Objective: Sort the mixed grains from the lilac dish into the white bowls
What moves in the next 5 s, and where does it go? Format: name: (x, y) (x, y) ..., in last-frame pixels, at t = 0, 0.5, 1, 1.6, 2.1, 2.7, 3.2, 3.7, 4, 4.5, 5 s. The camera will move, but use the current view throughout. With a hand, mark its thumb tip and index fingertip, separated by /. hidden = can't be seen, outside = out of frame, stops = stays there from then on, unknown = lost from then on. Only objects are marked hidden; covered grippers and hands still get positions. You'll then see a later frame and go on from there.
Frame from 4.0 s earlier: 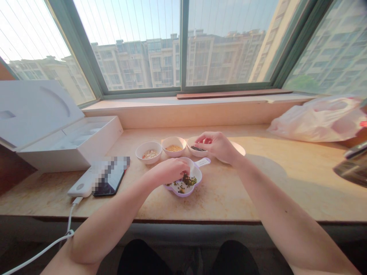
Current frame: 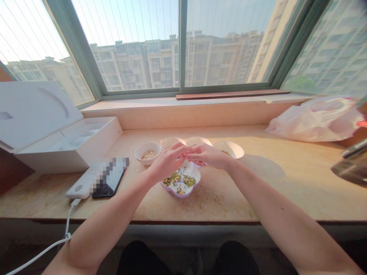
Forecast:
pinch of green mung beans: (185, 155) (188, 151) (197, 145) (221, 140) hidden hidden hidden hidden hidden hidden hidden
small dark bean: hidden hidden hidden hidden (183, 151) (184, 151) (190, 145) (200, 140) hidden hidden hidden
left hand: (183, 158)/(193, 152) (180, 160)/(185, 159) (179, 170)/(183, 178) (180, 167)/(185, 172) (182, 153)/(185, 155) (183, 150)/(186, 150) (183, 170)/(188, 171) (186, 183)/(180, 185) (183, 180)/(182, 185) (184, 175)/(187, 181) (184, 171)/(190, 174)
right hand: (185, 159)/(189, 164) (187, 152)/(192, 158) (196, 143)/(200, 149) (219, 144)/(220, 145) (201, 143)/(200, 146) (183, 150)/(186, 158) (190, 143)/(190, 148) (200, 142)/(199, 144) (199, 144)/(197, 144) (199, 144)/(197, 144) (196, 144)/(194, 145)

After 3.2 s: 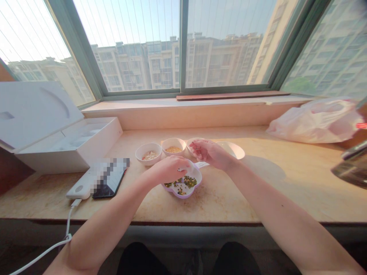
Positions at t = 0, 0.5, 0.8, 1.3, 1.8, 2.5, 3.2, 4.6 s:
small dark bean: (191, 146) (200, 140) hidden hidden hidden hidden hidden hidden
pinch of green mung beans: hidden hidden hidden hidden (190, 168) (191, 158) (205, 141) hidden
left hand: (184, 170)/(189, 172) (186, 184)/(181, 185) (184, 180)/(183, 185) (184, 176)/(188, 181) (185, 171)/(191, 175) (187, 161)/(188, 162) (183, 174)/(188, 178) (173, 139)/(167, 139)
right hand: (191, 144)/(191, 148) (200, 143)/(200, 145) (200, 145)/(197, 145) (199, 144)/(197, 145) (196, 145)/(195, 146) (184, 164)/(191, 167) (205, 139)/(207, 146) unknown

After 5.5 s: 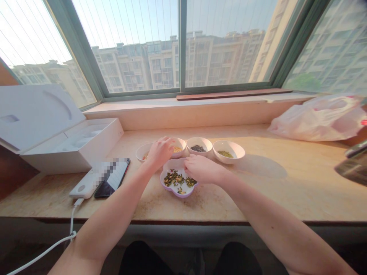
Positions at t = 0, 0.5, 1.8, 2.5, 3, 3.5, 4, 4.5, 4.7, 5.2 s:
left hand: (172, 147)/(176, 145) (177, 171)/(180, 174) (179, 178)/(186, 180) (174, 149)/(178, 151) (173, 149)/(174, 153) (173, 149)/(175, 154) (174, 151)/(176, 157) (176, 152)/(179, 155) (174, 151)/(178, 155) (175, 160)/(176, 167)
right hand: (187, 169)/(189, 174) (192, 155)/(196, 159) unknown

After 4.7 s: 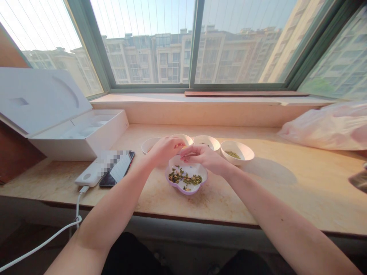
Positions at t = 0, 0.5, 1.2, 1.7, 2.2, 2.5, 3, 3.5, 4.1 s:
pinch of green mung beans: hidden hidden hidden hidden (191, 167) (189, 163) (193, 148) (193, 147) (195, 144)
left hand: (180, 147)/(184, 152) (181, 157)/(181, 163) (187, 182)/(190, 178) (189, 178)/(188, 179) (190, 168)/(187, 173) (190, 164)/(185, 170) (195, 153)/(192, 155) (193, 149)/(193, 151) (191, 182)/(195, 175)
right hand: (184, 163)/(181, 156) (190, 143)/(189, 139) (197, 146)/(191, 146) (196, 147)/(190, 148) (197, 146)/(191, 145) (197, 145)/(192, 144) (193, 143)/(194, 151) (192, 148)/(196, 157) (195, 146)/(193, 146)

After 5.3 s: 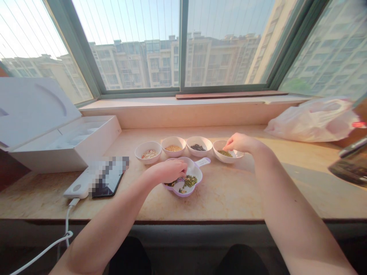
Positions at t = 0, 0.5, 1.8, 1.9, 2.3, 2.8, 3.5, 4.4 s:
pinch of green mung beans: hidden (187, 154) (216, 137) (218, 138) (224, 147) hidden hidden hidden
left hand: (185, 175)/(181, 178) (191, 151)/(185, 162) (180, 176)/(183, 179) (179, 176)/(180, 181) (181, 174)/(181, 181) (180, 171)/(183, 175) (189, 151)/(184, 150) (189, 149)/(184, 148)
right hand: (225, 151)/(229, 152) (212, 136)/(218, 143) (215, 139)/(215, 141) (218, 142)/(218, 144) (228, 150)/(225, 150) (223, 152)/(222, 151) (213, 136)/(214, 140) (184, 152)/(183, 153)

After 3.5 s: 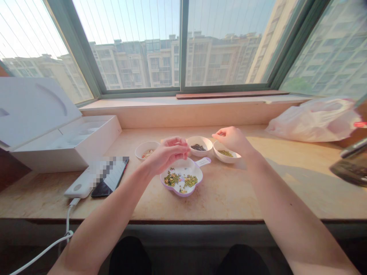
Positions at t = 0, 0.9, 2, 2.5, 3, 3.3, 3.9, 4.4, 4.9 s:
pinch of green mung beans: (188, 150) (185, 149) (222, 137) hidden hidden hidden hidden hidden hidden
pinch of green mung beans: hidden hidden hidden (186, 145) (186, 148) (189, 146) (199, 141) (201, 138) (210, 134)
left hand: (190, 151)/(184, 150) (189, 149)/(184, 149) (184, 167)/(191, 172) (189, 147)/(183, 144) (190, 149)/(184, 146) (182, 158)/(186, 158) (177, 177)/(179, 181) (179, 175)/(181, 179) (178, 172)/(182, 177)
right hand: (214, 136)/(215, 140) (184, 152)/(184, 153) (223, 140)/(222, 141) (191, 145)/(189, 143) (185, 151)/(183, 151) (187, 146)/(188, 151) (201, 135)/(200, 145) (203, 134)/(202, 143) (209, 135)/(211, 137)

